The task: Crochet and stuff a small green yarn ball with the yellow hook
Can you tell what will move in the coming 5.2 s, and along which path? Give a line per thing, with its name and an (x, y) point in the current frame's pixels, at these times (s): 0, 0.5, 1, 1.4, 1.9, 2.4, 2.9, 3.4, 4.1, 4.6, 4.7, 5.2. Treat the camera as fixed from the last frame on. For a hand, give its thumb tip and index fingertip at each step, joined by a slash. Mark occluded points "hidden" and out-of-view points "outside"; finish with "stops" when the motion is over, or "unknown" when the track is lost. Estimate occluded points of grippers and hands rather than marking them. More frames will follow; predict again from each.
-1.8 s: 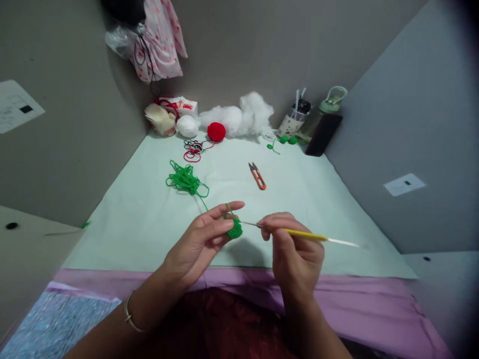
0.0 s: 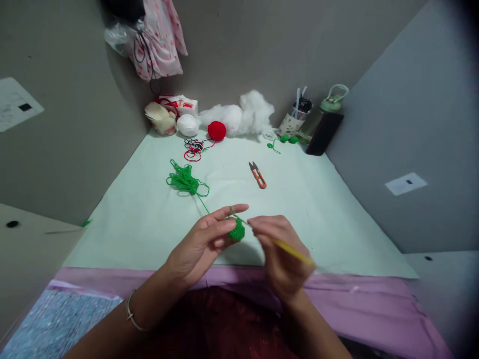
yellow crochet hook: (290, 251) (287, 220) (299, 231) (285, 263) (268, 266) (287, 225) (267, 231) (283, 224) (299, 219) (307, 234) (300, 253) (262, 272)
small green crochet piece: (237, 230) (240, 233) (234, 231) (241, 233) (237, 225) (248, 234) (225, 249) (245, 239) (240, 232) (237, 227) (236, 225) (243, 224)
left hand: (239, 219)/(244, 206) (245, 233)/(247, 210) (239, 235)/(245, 211) (245, 227)/(246, 204) (248, 226)/(244, 200) (250, 231)/(253, 211) (227, 232)/(231, 223) (247, 236)/(244, 214) (245, 231)/(243, 208) (240, 228)/(247, 212) (239, 227)/(249, 212) (243, 226)/(238, 199)
right hand: (257, 234)/(249, 226) (271, 219)/(260, 222) (271, 229)/(258, 230) (256, 236)/(245, 230) (251, 236)/(241, 227) (262, 221)/(252, 221) (247, 232)/(232, 232) (266, 223)/(250, 221) (285, 216)/(266, 223) (275, 231)/(261, 231) (267, 239)/(253, 237) (250, 239)/(235, 238)

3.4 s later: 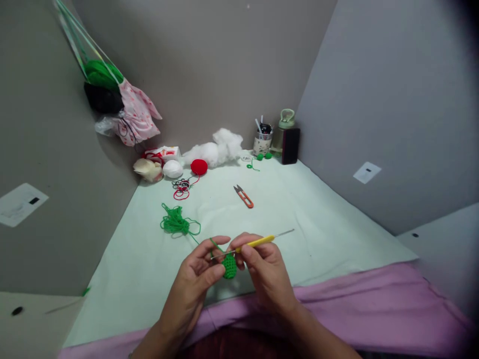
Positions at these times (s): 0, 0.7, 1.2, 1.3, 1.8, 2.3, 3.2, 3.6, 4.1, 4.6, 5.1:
yellow crochet hook: (256, 243) (267, 236) (273, 249) (271, 267) (248, 294) (273, 244) (259, 236) (264, 242) (265, 239) (261, 293) (249, 285)
small green crochet piece: (229, 266) (226, 260) (223, 256) (221, 255) (227, 252) (222, 264) (222, 264) (230, 261) (223, 261) (227, 265) (219, 255)
left hand: (226, 263)/(227, 242) (229, 259)/(227, 237) (226, 257)/(229, 240) (225, 256)/(230, 239) (226, 255)/(220, 230) (222, 257)/(229, 234) (223, 261)/(235, 239) (225, 258)/(229, 236) (227, 263)/(226, 238) (225, 254)/(223, 228) (226, 252)/(224, 228)
right hand: (240, 247)/(230, 248) (255, 236)/(243, 247) (251, 252)/(238, 255) (245, 262)/(232, 263) (235, 265)/(220, 268) (257, 247)/(247, 252) (251, 236)/(244, 244) (247, 244)/(239, 248) (253, 242)/(242, 249) (239, 263)/(225, 260) (234, 263)/(220, 257)

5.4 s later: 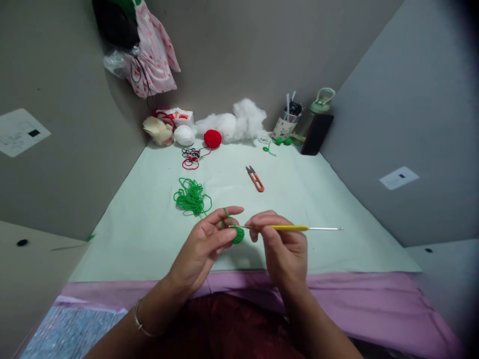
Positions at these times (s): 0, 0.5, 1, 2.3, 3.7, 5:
yellow crochet hook: (286, 227) (285, 218) (289, 243) (279, 240) (285, 255) (278, 233)
loose green yarn bundle: (190, 197) (190, 197) (190, 197) (197, 205) (198, 205) (204, 213)
left hand: (238, 229)/(240, 212) (242, 237)/(241, 214) (237, 232)/(237, 213) (241, 230)/(238, 207) (237, 236)/(241, 218) (247, 242)/(245, 214)
right hand: (263, 225)/(252, 226) (271, 216)/(260, 223) (261, 238)/(248, 235) (249, 236)/(239, 230) (253, 244)/(239, 240) (260, 230)/(250, 230)

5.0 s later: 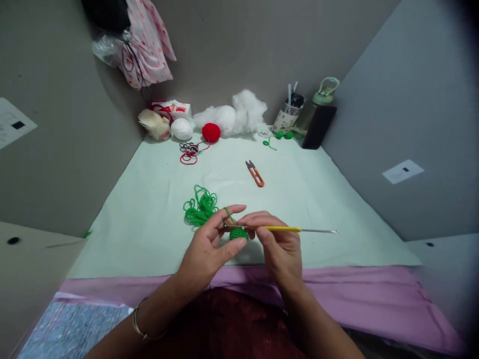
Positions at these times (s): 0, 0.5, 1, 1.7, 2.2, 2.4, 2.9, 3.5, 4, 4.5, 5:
yellow crochet hook: (278, 228) (284, 216) (272, 273) (279, 246) (277, 224) (280, 219) (287, 217) (285, 219) (285, 242) (287, 221) (293, 230)
left hand: (246, 238)/(244, 209) (241, 235)/(240, 209) (239, 232)/(233, 205) (241, 228)/(239, 203) (240, 232)/(245, 211) (242, 237)/(244, 211) (239, 235)/(239, 210) (236, 225)/(239, 207) (233, 221)/(240, 209) (235, 227)/(238, 211) (236, 226)/(235, 220)
right hand: (259, 225)/(249, 226) (270, 216)/(259, 222) (244, 247)/(231, 240) (250, 234)/(240, 226) (257, 221)/(247, 222) (261, 218)/(250, 221) (271, 218)/(258, 222) (268, 220)/(257, 220) (256, 231)/(249, 223) (270, 218)/(260, 219) (272, 227)/(260, 227)

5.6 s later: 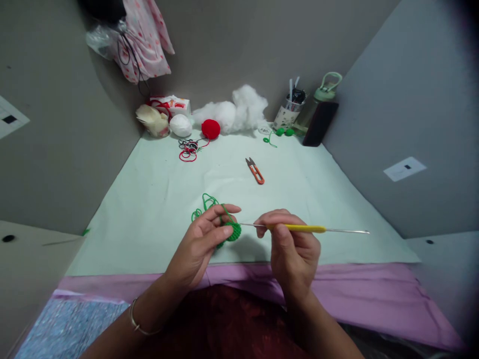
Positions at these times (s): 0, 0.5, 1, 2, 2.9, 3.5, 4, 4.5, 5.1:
yellow crochet hook: (299, 228) (298, 229) (298, 233) (304, 235) (297, 255) (297, 270) (299, 245) (295, 233) (295, 236)
left hand: (235, 225)/(237, 211) (235, 225)/(238, 204) (235, 227)/(231, 191) (236, 229)/(231, 222) (234, 233)/(230, 231) (241, 231)/(238, 219) (236, 230)/(233, 223) (234, 228)/(229, 224) (233, 227)/(228, 226)
right hand: (277, 224)/(264, 225) (275, 225)/(261, 227) (273, 228)/(258, 230) (275, 230)/(262, 229) (262, 242)/(249, 241) (264, 247)/(253, 237) (270, 234)/(258, 232) (272, 227)/(258, 227) (268, 230)/(257, 229)

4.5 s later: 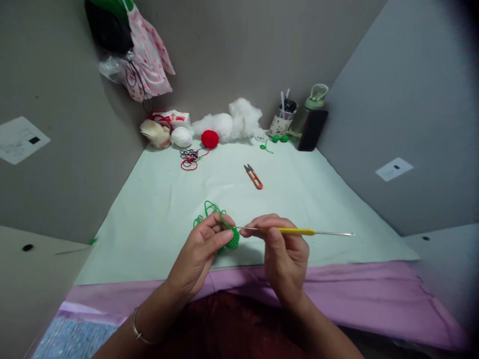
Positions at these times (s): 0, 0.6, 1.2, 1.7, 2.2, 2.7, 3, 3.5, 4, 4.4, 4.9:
yellow crochet hook: (290, 231) (291, 234) (288, 269) (285, 251) (284, 222) (261, 281) (292, 227) (292, 241) (279, 218) (283, 215) (287, 232)
small green crochet piece: (232, 237) (231, 237) (233, 238) (240, 243) (239, 236) (233, 233) (233, 236) (230, 230) (239, 234) (237, 235) (233, 232)
loose green yarn bundle: (210, 212) (210, 212) (211, 212) (212, 215) (213, 215) (218, 224) (228, 257) (228, 257) (221, 249) (219, 240) (212, 240)
left hand: (235, 229)/(231, 226) (234, 228)/(229, 228) (238, 230)/(232, 229) (244, 237)/(230, 197) (240, 233)/(231, 203) (242, 233)/(230, 203) (239, 230)/(236, 206) (236, 224)/(239, 208) (239, 231)/(239, 208) (239, 233)/(238, 209) (235, 232)/(241, 211)
right hand: (270, 227)/(257, 228) (267, 230)/(256, 229) (257, 247)/(246, 239) (254, 241)/(247, 235) (268, 221)/(260, 225) (245, 246)/(234, 241) (266, 229)/(256, 228) (258, 233)/(248, 228) (260, 218)/(251, 219) (267, 216)/(259, 224) (258, 232)/(248, 234)

